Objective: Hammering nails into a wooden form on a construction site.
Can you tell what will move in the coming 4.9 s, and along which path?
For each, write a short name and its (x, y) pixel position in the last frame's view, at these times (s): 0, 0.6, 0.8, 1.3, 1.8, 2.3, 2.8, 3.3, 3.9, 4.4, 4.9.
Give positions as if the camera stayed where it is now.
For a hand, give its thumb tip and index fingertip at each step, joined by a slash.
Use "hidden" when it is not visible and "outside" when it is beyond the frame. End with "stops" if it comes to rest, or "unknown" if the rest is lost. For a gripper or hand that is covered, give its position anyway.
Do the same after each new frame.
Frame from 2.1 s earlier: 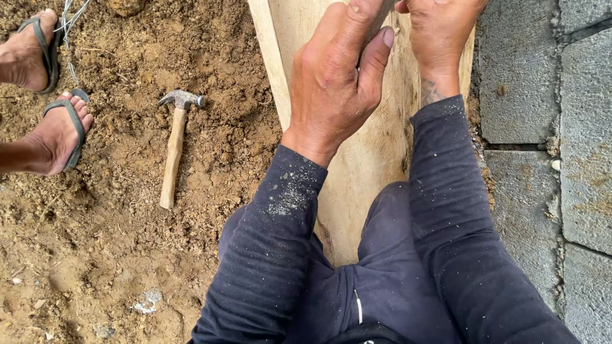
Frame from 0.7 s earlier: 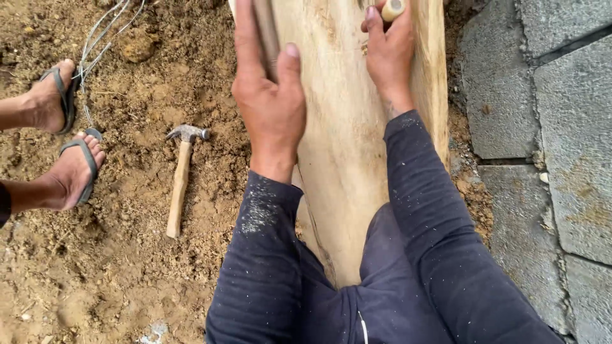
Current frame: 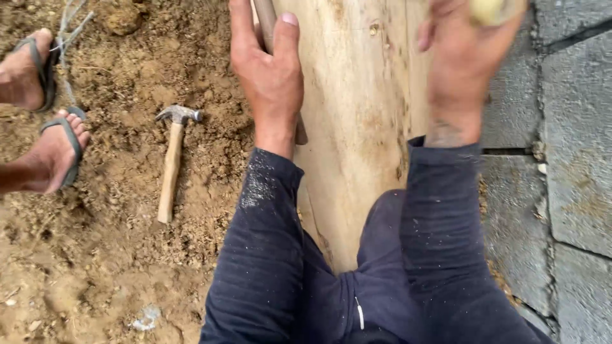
claw hammer with dark wooden handle: (266, 24) (299, 30) (350, 37) (401, 29) (370, 50) (305, 30) (299, 10) (225, 6) (279, 27) (384, 50) (357, 49)
small chisel with pale handle: (486, 11) (389, 21) (384, 26) hidden hidden hidden (378, 35) (387, 57) (394, 19) (390, 24) (386, 28)
left hand: (288, 17)/outside (319, 16)/(311, 5) (369, 36)/(359, 11) (391, 58)/outside (367, 75)/(377, 21) (313, 57)/(292, 12) (318, 13)/outside (239, 7)/outside (308, 31)/outside (382, 74)/(393, 14) (354, 76)/(357, 22)
right hand: outside (403, 11)/(402, 16) (399, 12)/(394, 27) (382, 20)/(377, 16) (388, 38)/(394, 8) outside (352, 20)/(361, 21) (359, 36)/(384, 27) (384, 12)/outside (374, 19)/(384, 14) (368, 26)/(371, 13)

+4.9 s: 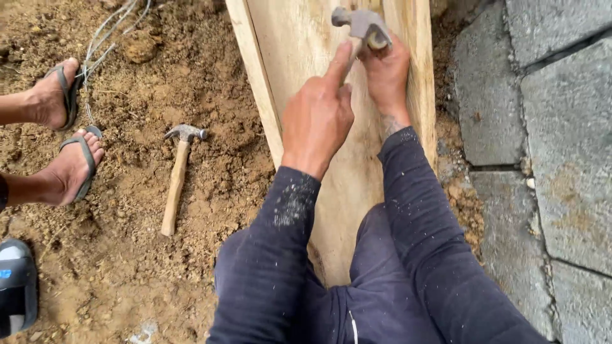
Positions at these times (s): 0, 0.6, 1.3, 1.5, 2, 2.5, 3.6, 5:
claw hammer with dark wooden handle: (346, 62) (281, 40) (311, 42) (353, 40) (358, 57) (365, 34) (281, 26) (273, 19)
small chisel with pale handle: (375, 43) (366, 38) (365, 44) hidden hidden hidden (381, 60) (386, 54)
left hand: (344, 87)/(344, 38) (298, 43)/outside (331, 56)/(297, 5) (363, 62)/(342, 16) (355, 79)/(362, 29) (362, 69)/(357, 13) (298, 37)/outside (282, 18)/outside
right hand: (359, 42)/(361, 30) (336, 25)/(348, 50) (365, 18)/(371, 28) (361, 19)/(359, 21) (360, 36)/(355, 31) (343, 38)/outside (367, 39)/(368, 58) (402, 37)/(397, 56)

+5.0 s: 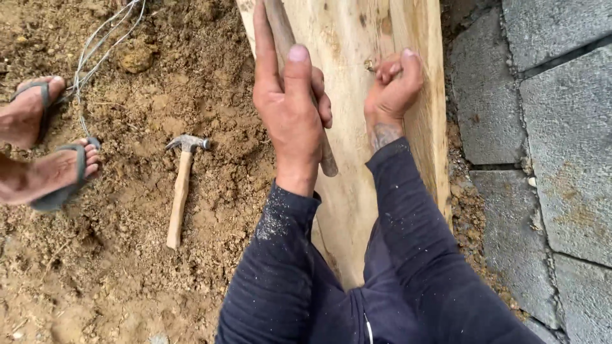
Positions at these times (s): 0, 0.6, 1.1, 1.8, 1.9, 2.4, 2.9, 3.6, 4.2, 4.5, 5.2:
claw hammer with dark wooden handle: (287, 50) (300, 61) (314, 64) (305, 51) (304, 51) (395, 54) (391, 68) (343, 44) (305, 56) (316, 58) (366, 77)
small chisel with pale handle: (390, 69) (390, 85) (391, 71) (392, 50) (389, 51) (402, 48) (387, 63) (369, 82) (400, 42) (374, 46) (371, 45)
left hand: (298, 50)/(259, 11) (312, 59)/(276, 21) (328, 64)/(291, 21) (321, 56)/(280, 19) (321, 56)/(279, 16) (397, 83)/(393, 29) (387, 89)/(401, 45) (343, 71)/(327, 34) (319, 65)/(282, 26) (329, 67)/(296, 30) (366, 95)/(371, 52)
right hand: (405, 51)/(402, 71) (398, 73)/(396, 89) (385, 48)/(383, 67) (384, 62)/(397, 37) (385, 64)/(396, 41) (384, 63)/(393, 43) (379, 46)/(381, 45) (349, 69)/(356, 68) (393, 43)/(401, 27) (362, 55)/(365, 39) (366, 53)/(366, 46)

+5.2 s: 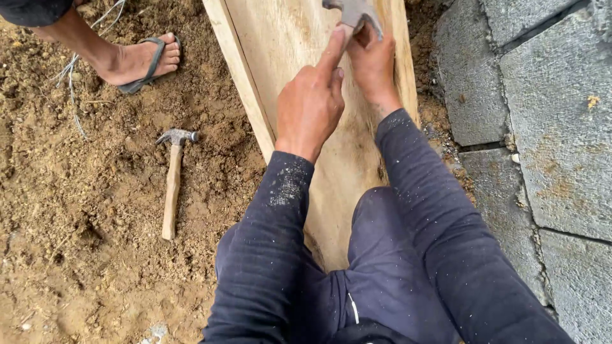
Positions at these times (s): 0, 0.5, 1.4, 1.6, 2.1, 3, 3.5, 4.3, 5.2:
claw hammer with dark wooden handle: (337, 53) (316, 26) (241, 22) (249, 22) (257, 20) (260, 15) (236, 10) (306, 23) (335, 74)
small chisel with pale handle: (346, 24) (345, 24) (361, 32) (352, 23) (342, 8) (339, 19) outside (348, 20) (337, 40)
left hand: (339, 71)/(339, 26) (325, 46)/outside (253, 21)/outside (260, 23)/outside (272, 20)/outside (276, 15)/outside (246, 11)/outside (319, 50)/outside (335, 100)/(336, 57)
right hand: (342, 32)/(341, 26) (335, 39)/(350, 11) (341, 14)/(355, 29) (334, 17)/(349, 25) outside/(334, 18) (335, 5)/(341, 26) outside (318, 14)/(324, 23) (310, 46)/(317, 46)

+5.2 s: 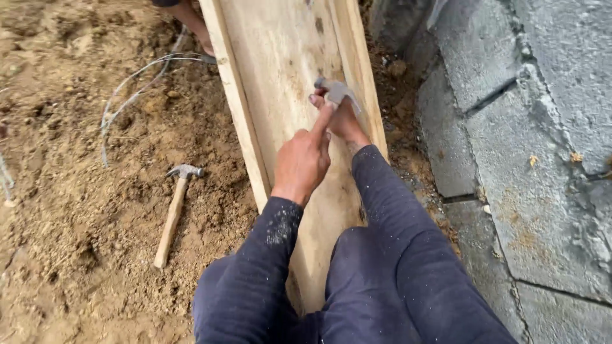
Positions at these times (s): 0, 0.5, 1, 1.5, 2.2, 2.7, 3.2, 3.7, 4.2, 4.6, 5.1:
claw hammer with dark wooden handle: (326, 115) (302, 177) (249, 230) (274, 172) (319, 99) (354, 83) (342, 86) (262, 92) (252, 97) (255, 95) (290, 93)
small chisel with pale handle: (334, 89) (329, 97) (343, 86) (344, 68) (364, 79) (361, 78) (358, 78) (357, 77) (353, 83) (383, 61) (363, 76)
left hand: (326, 135)/(327, 101) (312, 209)/(291, 159) (261, 280)/(242, 217) (285, 198)/(265, 153) (329, 119)/(305, 75) (347, 113)/(355, 71) (340, 113)/(345, 73) (279, 99)/(244, 64) (271, 102)/(231, 73) (269, 98)/(233, 76) (298, 100)/(268, 67)
right hand: (311, 93)/(317, 93) (309, 92)/(318, 100) (327, 78)/(328, 80) (338, 77)/(336, 69) (356, 81)/(362, 76) (360, 83)/(361, 76) (352, 98)/(358, 82) (343, 71)/(346, 79) (333, 71)/(343, 81) (388, 42)/(396, 36) (352, 69)/(363, 67)

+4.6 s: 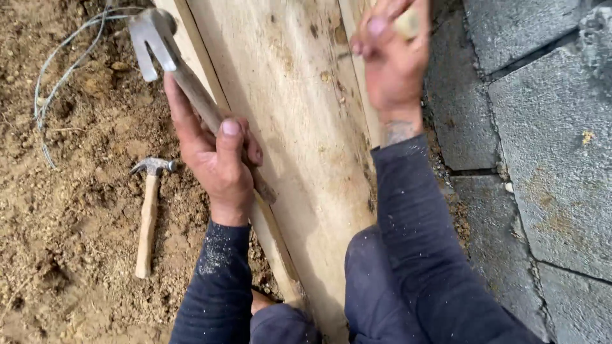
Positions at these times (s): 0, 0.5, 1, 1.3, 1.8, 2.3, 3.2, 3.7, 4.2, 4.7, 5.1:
claw hammer with dark wooden handle: (203, 103) (254, 95) (337, 83) (330, 90) (276, 100) (265, 102) (320, 77) (285, 96) (336, 72) (306, 83) (270, 87)
small chisel with pale handle: (384, 36) (354, 54) (334, 57) (323, 59) (343, 54) (356, 46) (347, 56) (356, 40) stops
left hand: (223, 110)/(165, 74) (267, 106)/(216, 58) (335, 121)/(340, 60) (326, 121)/(327, 68) (298, 125)/(265, 71) (285, 120)/(243, 71) (332, 115)/(321, 53) (301, 113)/(263, 61) (332, 101)/(334, 50) (327, 110)/(304, 49) (286, 113)/(243, 65)
right hand: (393, 8)/outside (338, 46)/(353, 41) (308, 62)/(323, 52) (299, 73)/(318, 53) (318, 49)/(325, 35) (341, 42)/(353, 32) (328, 56)/(330, 46) (340, 42)/(354, 26) (337, 47)/(329, 36) (323, 40)/(331, 12) (341, 31)/(349, 28)

